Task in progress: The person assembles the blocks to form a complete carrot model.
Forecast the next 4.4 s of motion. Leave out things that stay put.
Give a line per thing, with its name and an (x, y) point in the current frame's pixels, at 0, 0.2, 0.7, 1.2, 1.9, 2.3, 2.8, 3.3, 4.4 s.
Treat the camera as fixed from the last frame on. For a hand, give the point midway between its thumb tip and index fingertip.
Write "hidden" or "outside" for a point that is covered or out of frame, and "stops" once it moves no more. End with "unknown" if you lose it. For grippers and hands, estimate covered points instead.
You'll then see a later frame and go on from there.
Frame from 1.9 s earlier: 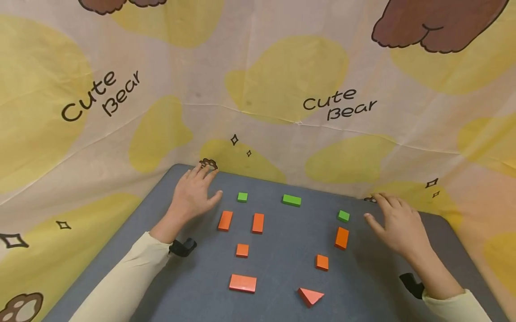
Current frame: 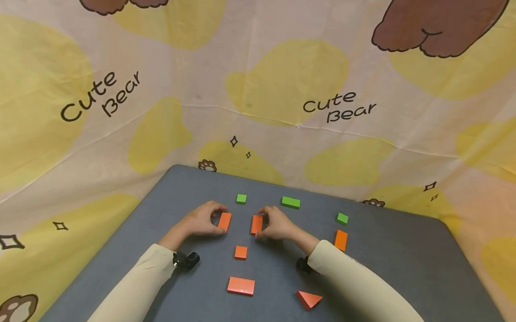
orange rectangular block: (225, 222) (225, 222) (225, 222) (225, 222) (246, 222) (261, 224) (267, 227) stops
orange rectangular block: (256, 224) (257, 225) (257, 225) (272, 224) (280, 228) stops
left hand: (223, 221) (222, 221) (222, 222) (222, 222) (244, 223) (260, 225) (266, 228) stops
right hand: (254, 226) (253, 226) (255, 227) (269, 226) (277, 232) (277, 232) (277, 231) (275, 231) (306, 227)

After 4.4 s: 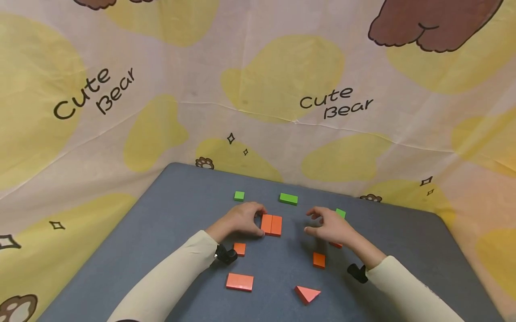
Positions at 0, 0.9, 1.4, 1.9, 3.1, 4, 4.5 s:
orange rectangular block: (336, 244) (337, 235) (336, 235) (310, 228) (285, 226) stops
right hand: (303, 223) (334, 238) (332, 238) (307, 230) (282, 228) (284, 207) (282, 198)

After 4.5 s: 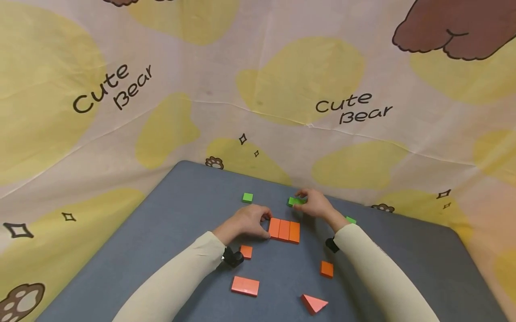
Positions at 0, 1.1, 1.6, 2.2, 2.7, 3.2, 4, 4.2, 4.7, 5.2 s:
green rectangular block: (297, 202) (289, 210) (286, 215) stops
right hand: (292, 202) (286, 209) (283, 216) (283, 217) (284, 217) (293, 215) (331, 214) (338, 217) (345, 221) (342, 220)

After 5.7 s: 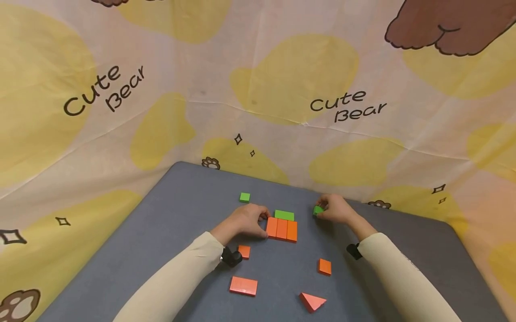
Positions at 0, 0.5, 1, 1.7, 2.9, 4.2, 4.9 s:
small green square block: (318, 211) (301, 209) stops
small green square block: (244, 197) (244, 197) (244, 197) (244, 197) (246, 196) (266, 201) (271, 204)
left hand: (266, 228) (266, 228) (266, 228) (266, 228) (247, 194) (262, 202) (269, 206)
right hand: (314, 211) (297, 210) (294, 211) (294, 211) (294, 233) stops

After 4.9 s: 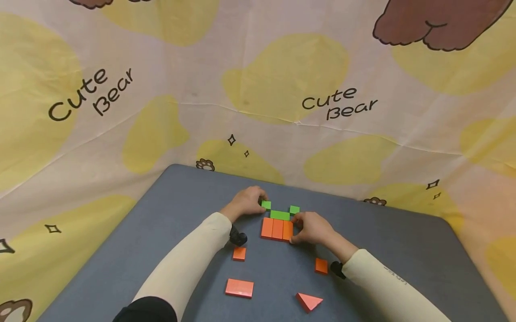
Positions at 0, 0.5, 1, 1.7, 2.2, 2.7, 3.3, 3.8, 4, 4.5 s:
small orange square block: (239, 254) (239, 254) (239, 254) (239, 254) (239, 254) (249, 247) (268, 244) stops
left hand: (264, 206) (264, 207) (265, 205) (246, 237) (238, 255) (247, 250) (266, 245) stops
right hand: (288, 234) (288, 233) (288, 234) (288, 234) (288, 234) (287, 234) (288, 233) (288, 234) (289, 232) (303, 247)

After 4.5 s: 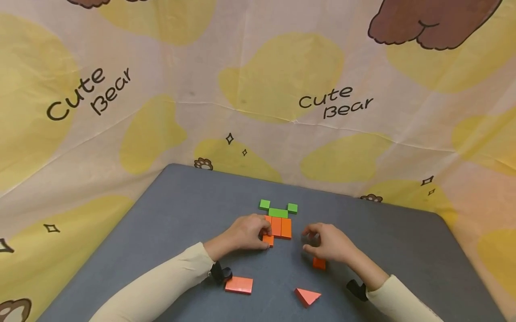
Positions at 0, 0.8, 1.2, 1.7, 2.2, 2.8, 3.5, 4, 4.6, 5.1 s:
small orange square block: (319, 263) (318, 261) (318, 261) (293, 246) (281, 242) stops
salmon-orange rectangular block: (239, 284) (239, 284) (239, 284) (239, 284) (239, 284) (239, 284) (239, 284) (239, 284) (241, 283) (260, 260)
left hand: (266, 243) (266, 242) (266, 242) (265, 242) (264, 242) (264, 242) (257, 245) (242, 281) (238, 287) (258, 262)
right hand: (301, 244) (313, 263) (314, 263) (289, 249) (277, 243) (275, 243) (282, 232) (284, 230) stops

